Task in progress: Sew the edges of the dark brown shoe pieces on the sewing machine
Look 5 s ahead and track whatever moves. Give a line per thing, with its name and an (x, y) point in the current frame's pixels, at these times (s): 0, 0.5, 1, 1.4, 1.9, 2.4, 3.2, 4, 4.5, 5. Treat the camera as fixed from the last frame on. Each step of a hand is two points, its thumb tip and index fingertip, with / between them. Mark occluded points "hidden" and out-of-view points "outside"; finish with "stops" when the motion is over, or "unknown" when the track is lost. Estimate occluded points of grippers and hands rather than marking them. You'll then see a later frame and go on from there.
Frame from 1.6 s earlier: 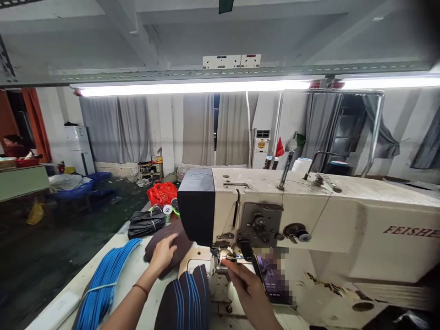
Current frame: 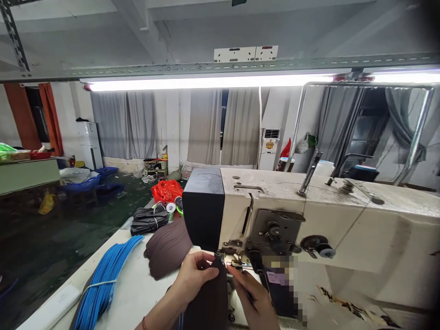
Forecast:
dark brown shoe piece: (210, 303) (210, 305) (211, 302) (210, 301) (206, 300) (208, 298) (211, 275) (216, 270) (203, 261) (206, 274)
small dark thread snips: (249, 296) (273, 287) (288, 281) (249, 298) (249, 297) stops
left hand: (220, 272)/(216, 262) (222, 270)/(219, 262) (222, 271)/(218, 263) (221, 270)/(220, 263) (220, 265)/(220, 251) (208, 321)/(211, 286) (219, 274)/(215, 261) (218, 286)/(217, 259) (217, 263)/(210, 253) unknown
right hand: (234, 282)/(227, 268) (264, 292)/(258, 274) (285, 301)/(276, 286) (239, 289)/(228, 268) (237, 286)/(226, 268) (238, 284)/(227, 268) (237, 282)/(227, 268) stops

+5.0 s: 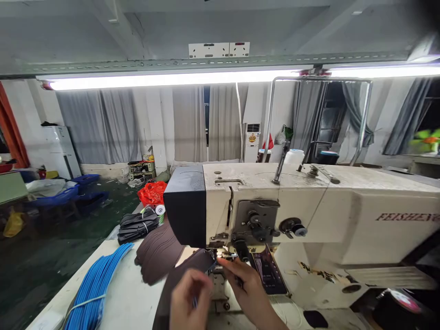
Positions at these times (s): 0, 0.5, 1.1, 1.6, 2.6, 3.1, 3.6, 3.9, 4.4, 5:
dark brown shoe piece: (193, 266) (198, 280) (200, 269) (194, 262) (192, 249) (191, 246) (159, 247) stops
dark brown shoe piece: hidden hidden hidden hidden hidden hidden (162, 318) (162, 318) (163, 319) (198, 296)
small dark thread snips: (239, 280) (239, 278) (240, 279) (240, 278) (239, 279) (239, 279) (246, 299) (239, 308) (234, 315) (239, 290)
right hand: (227, 269)/(216, 259) (226, 269)/(218, 259) (227, 270)/(219, 259) (226, 270)/(218, 259) (225, 268)/(217, 260) (224, 268)/(216, 260) (234, 288)/(227, 267) (227, 296)/(218, 276) (227, 302)/(214, 283) (226, 279)/(218, 261)

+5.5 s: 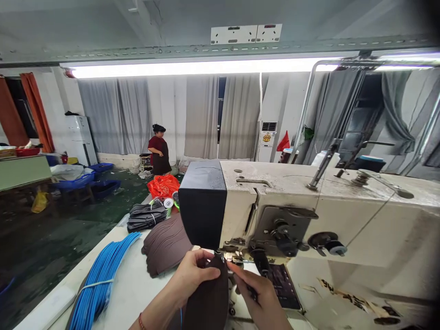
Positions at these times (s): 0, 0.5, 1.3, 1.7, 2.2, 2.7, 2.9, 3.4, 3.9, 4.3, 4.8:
dark brown shoe piece: (208, 301) (207, 303) (211, 273) (216, 272) (215, 263) (187, 266) (180, 286) (207, 297) (217, 287) (212, 284) (211, 269)
left hand: (222, 273)/(218, 263) (202, 318)/(197, 281) (219, 272)/(210, 256) (222, 284)/(214, 268) (219, 270)/(212, 255) (218, 266)/(214, 271) (225, 282)/(221, 285) (217, 293)/(215, 281) (219, 297)/(217, 279) (211, 297)/(207, 266) (221, 282)/(209, 253)

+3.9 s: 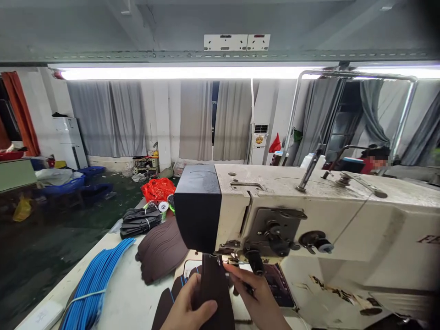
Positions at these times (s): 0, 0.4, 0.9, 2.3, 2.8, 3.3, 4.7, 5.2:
dark brown shoe piece: (213, 290) (209, 287) (207, 272) (211, 260) (187, 250) (167, 243) (165, 253) (165, 253)
dark brown shoe piece: hidden hidden hidden hidden (161, 325) (161, 325) (206, 302) (205, 302)
left hand: (215, 299)/(214, 282) (207, 300)/(203, 269) (217, 284)/(205, 255) (214, 248)/(213, 240) unknown

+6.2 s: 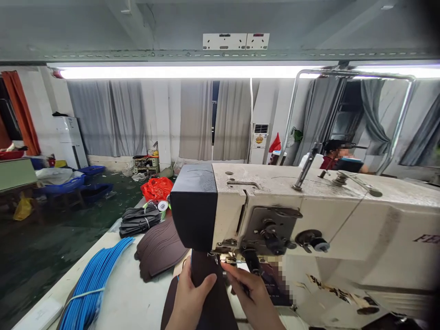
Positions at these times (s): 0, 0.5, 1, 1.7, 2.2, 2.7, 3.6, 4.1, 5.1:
dark brown shoe piece: (208, 280) (212, 273) (202, 261) (184, 289) (197, 291) (209, 293) (205, 272) (204, 260) (195, 252)
left hand: (215, 271)/(206, 253) (217, 288)/(211, 267) (212, 265)/(205, 254) (206, 261)/(200, 261) unknown

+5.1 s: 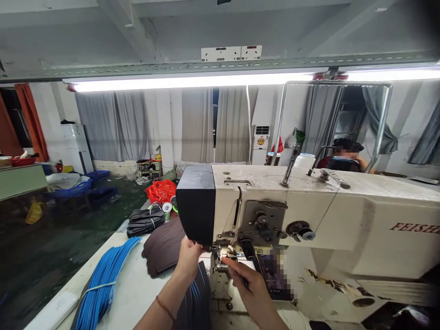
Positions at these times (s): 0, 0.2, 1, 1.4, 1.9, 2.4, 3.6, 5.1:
dark brown shoe piece: (199, 246) (172, 240) (167, 246) stops
dark brown shoe piece: hidden (175, 305) (180, 295) (209, 291) (209, 289) (208, 289) (214, 274) (195, 286)
left hand: (205, 235)/(206, 234) (177, 251)/(177, 243) (188, 275)/(186, 276) (215, 268)/(211, 265) (217, 267)/(214, 262) (214, 299)/(212, 266) (220, 274)/(214, 260) (204, 273)/(206, 259)

